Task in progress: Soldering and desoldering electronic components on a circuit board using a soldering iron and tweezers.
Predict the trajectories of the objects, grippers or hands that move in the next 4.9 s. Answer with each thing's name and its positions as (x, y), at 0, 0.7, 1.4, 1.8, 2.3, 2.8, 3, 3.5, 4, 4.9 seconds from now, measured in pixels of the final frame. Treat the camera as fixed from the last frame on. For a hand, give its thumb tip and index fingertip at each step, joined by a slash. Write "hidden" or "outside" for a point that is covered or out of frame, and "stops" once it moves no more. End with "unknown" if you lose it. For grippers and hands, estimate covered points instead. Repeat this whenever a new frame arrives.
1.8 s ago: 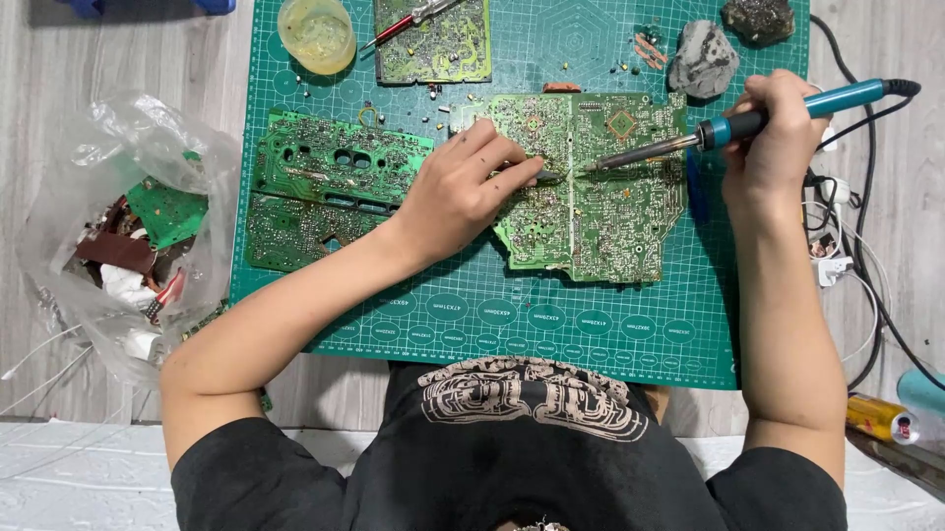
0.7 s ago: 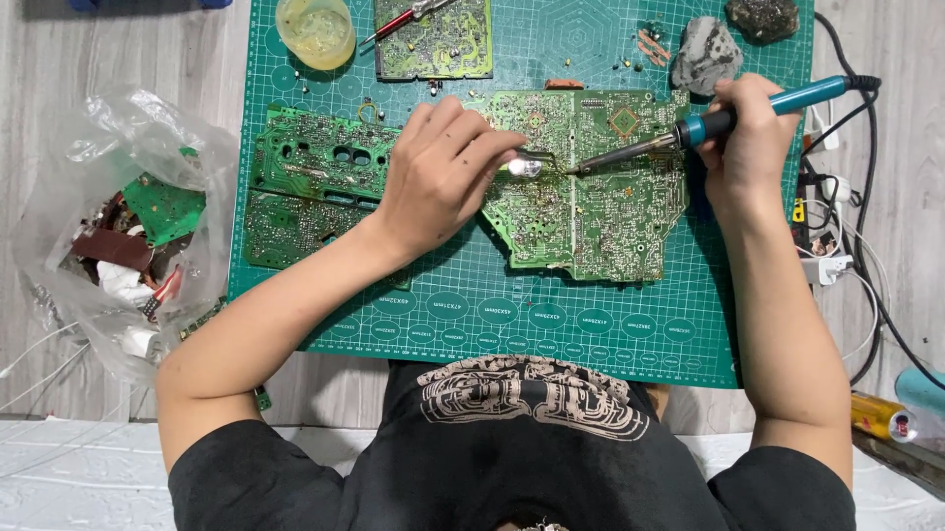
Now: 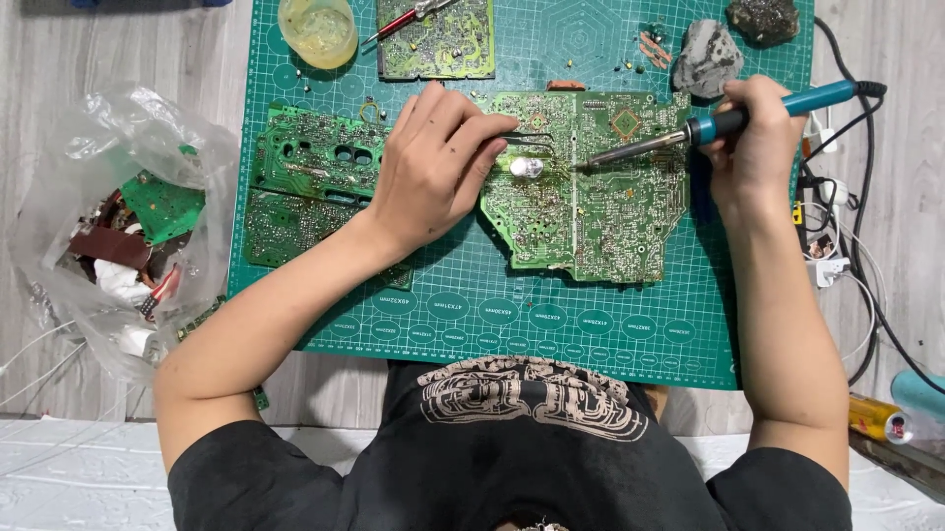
teal soldering iron: (709, 128) (703, 130) (701, 133) (698, 131) (689, 138) (668, 139) (671, 138) (683, 134) (682, 135) (675, 143)
curved metal tweezers: (518, 137) (515, 135) (507, 126) (472, 96) (465, 97) (464, 96) (463, 96) (465, 97) (469, 104) (483, 137)
left hand: (505, 140)/(505, 128) (501, 139)/(502, 125) (494, 129)/(492, 118) (458, 97)/(460, 86) (454, 94)/(454, 90) (457, 93)/(453, 88) (454, 92)/(453, 89) (457, 93)/(453, 88) (463, 103)/(460, 94) (479, 132)/(478, 126)
right hand: (728, 86)/(744, 114) (723, 87)/(737, 117) (720, 89)/(733, 116) (721, 85)/(732, 120) (724, 89)/(728, 125) (694, 98)/(700, 131) (699, 98)/(707, 130) (712, 92)/(718, 126) (713, 93)/(716, 125) (702, 97)/(708, 131)

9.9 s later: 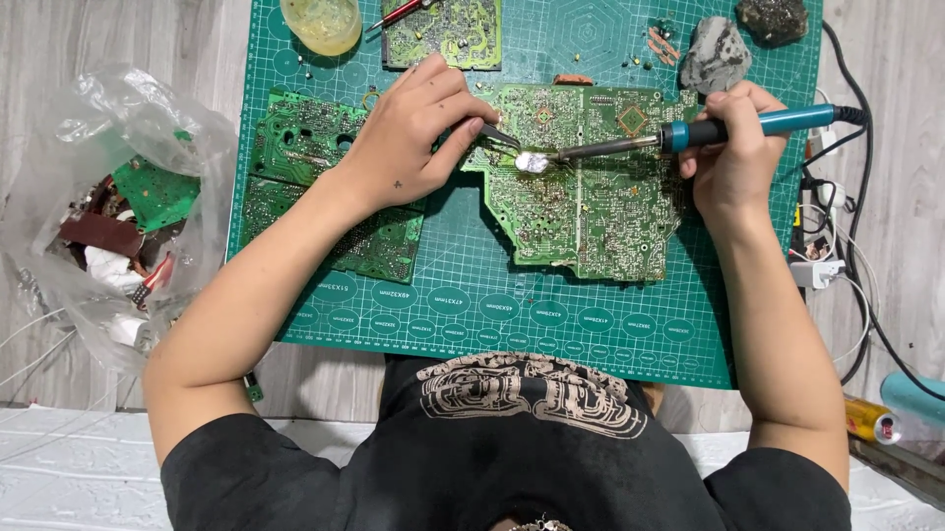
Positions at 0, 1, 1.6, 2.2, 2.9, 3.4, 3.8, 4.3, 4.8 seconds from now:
teal soldering iron: (685, 136) (685, 138) (686, 138) (669, 144) stops
right hand: (714, 97)/(723, 130) (715, 99)/(720, 128) (713, 100)/(721, 131) (696, 104)/(702, 139) stops

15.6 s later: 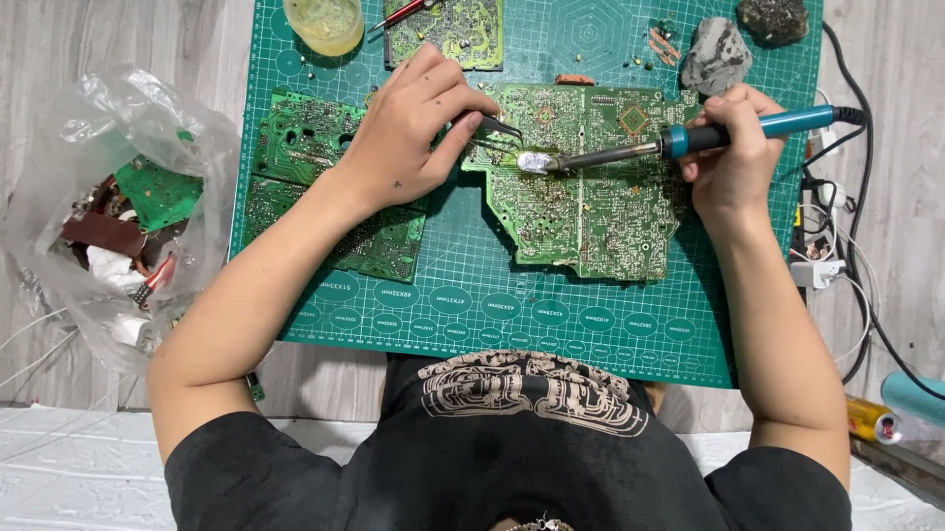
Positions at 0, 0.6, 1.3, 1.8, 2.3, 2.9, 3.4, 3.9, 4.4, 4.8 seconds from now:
teal soldering iron: (684, 142) (685, 141) (686, 140) (683, 141) (682, 140) (678, 138) (671, 139) (666, 140) (663, 140) (658, 141)
right hand: (710, 100)/(718, 132) (715, 101)/(722, 132) (713, 101)/(721, 129) (710, 101)/(720, 132) (709, 101)/(716, 132) (706, 99)/(712, 131) (700, 98)/(706, 131) (694, 102)/(700, 132) (689, 100)/(694, 132) (684, 103)/(688, 133)

